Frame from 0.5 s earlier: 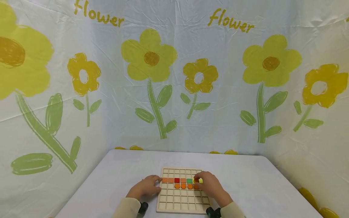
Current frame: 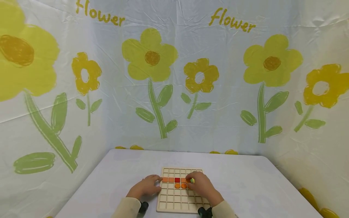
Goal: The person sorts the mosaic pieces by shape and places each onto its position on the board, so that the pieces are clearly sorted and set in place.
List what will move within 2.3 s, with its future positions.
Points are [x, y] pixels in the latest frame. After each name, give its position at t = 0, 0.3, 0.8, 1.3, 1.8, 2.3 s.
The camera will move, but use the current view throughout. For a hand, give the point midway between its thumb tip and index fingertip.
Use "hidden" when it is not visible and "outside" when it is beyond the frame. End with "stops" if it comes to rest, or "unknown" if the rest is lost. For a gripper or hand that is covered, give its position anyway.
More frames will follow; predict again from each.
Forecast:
round orange mosaic piece: [188, 180] [184, 181] [177, 182] [174, 183] [172, 184] hidden
right hand: [187, 184] [182, 185] [175, 186] [172, 188] [170, 188] unknown

